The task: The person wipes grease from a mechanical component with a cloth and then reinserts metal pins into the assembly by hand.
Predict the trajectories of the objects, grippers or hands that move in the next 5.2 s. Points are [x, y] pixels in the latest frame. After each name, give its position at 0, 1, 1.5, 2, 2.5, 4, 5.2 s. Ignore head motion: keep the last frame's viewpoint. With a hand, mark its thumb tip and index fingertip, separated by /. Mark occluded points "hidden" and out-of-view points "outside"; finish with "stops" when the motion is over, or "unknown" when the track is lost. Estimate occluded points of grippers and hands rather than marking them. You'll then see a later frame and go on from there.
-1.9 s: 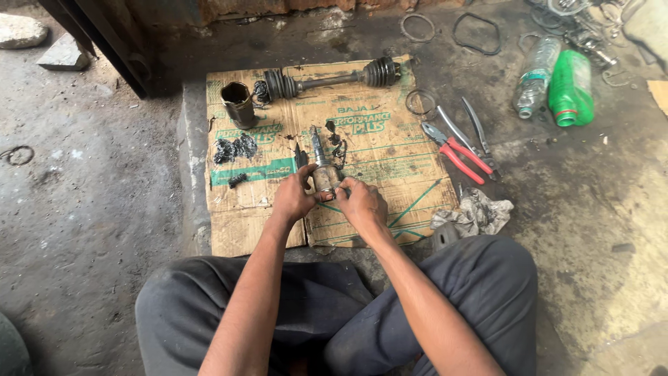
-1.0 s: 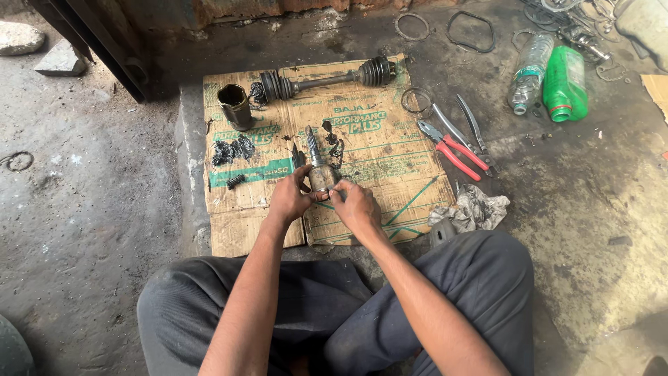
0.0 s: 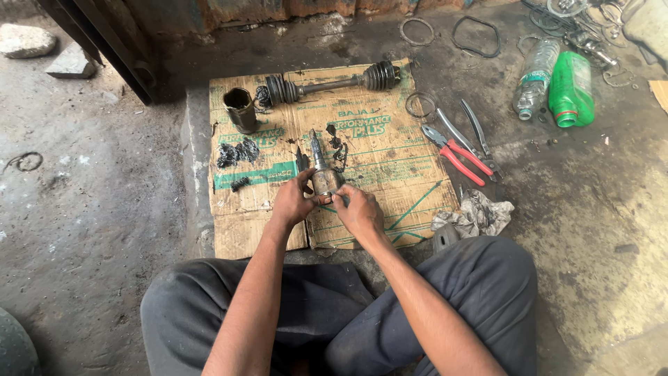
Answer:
left hand: [329, 203]/[312, 169] [327, 203]/[311, 170] [327, 203]/[311, 170] [328, 202]/[312, 170] [327, 202]/[311, 170] [328, 202]/[311, 171] [315, 208]/[300, 177]
right hand: [335, 195]/[340, 192] [333, 196]/[338, 196] [332, 200]/[338, 200] [331, 197]/[334, 195] [331, 196]/[334, 196] [328, 198]/[335, 200] [319, 208]/[327, 200]

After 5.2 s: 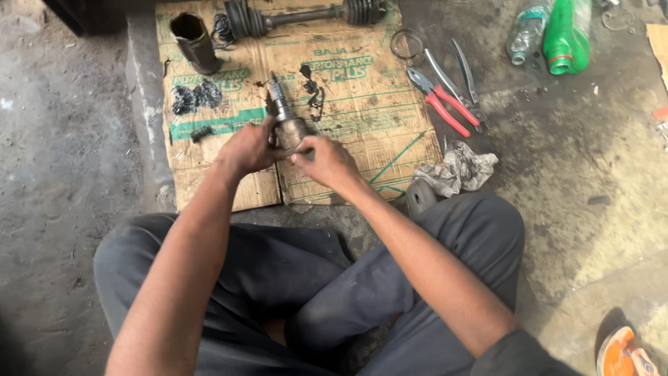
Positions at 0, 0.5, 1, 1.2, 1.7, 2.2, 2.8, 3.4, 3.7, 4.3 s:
right hand: [294, 161]/[303, 152] [300, 152]/[305, 152] [296, 143]/[302, 140] [299, 143]/[306, 142] [303, 147]/[309, 147] [298, 151]/[305, 149] [303, 146]/[310, 146] [298, 148]/[305, 148] [300, 145]/[308, 145] [296, 152]/[307, 153]

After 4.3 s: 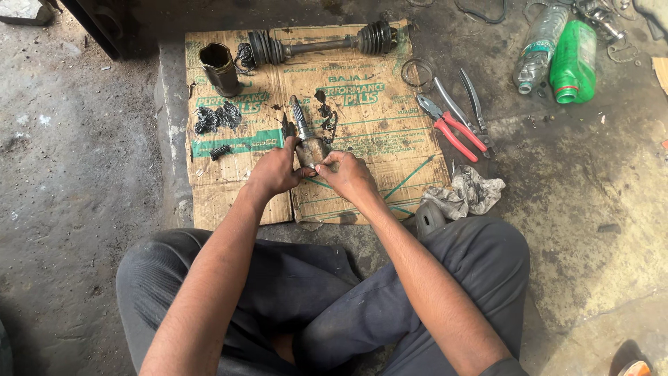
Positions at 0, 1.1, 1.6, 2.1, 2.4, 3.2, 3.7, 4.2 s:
right hand: [317, 170]/[327, 171] [316, 165]/[325, 154] [318, 168]/[325, 168] [319, 164]/[324, 164] [322, 168]/[330, 163] [327, 171]/[333, 167] [322, 167]/[328, 160] [323, 169]/[327, 163]

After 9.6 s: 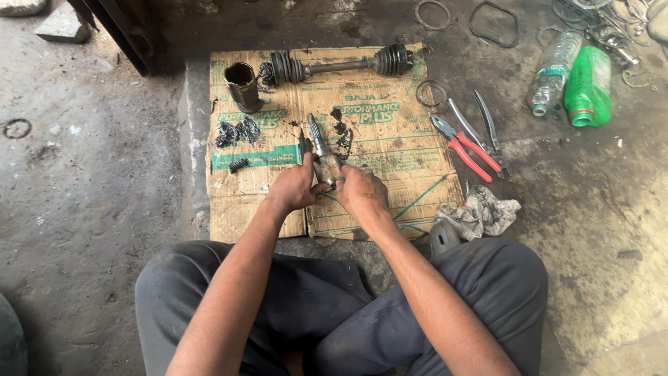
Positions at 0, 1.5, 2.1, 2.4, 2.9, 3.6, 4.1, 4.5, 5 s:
left hand: [325, 189]/[309, 163] [325, 188]/[313, 154] [322, 190]/[312, 155] [323, 188]/[313, 155] [323, 185]/[310, 151] [322, 184]/[311, 152] [319, 185]/[310, 146] stops

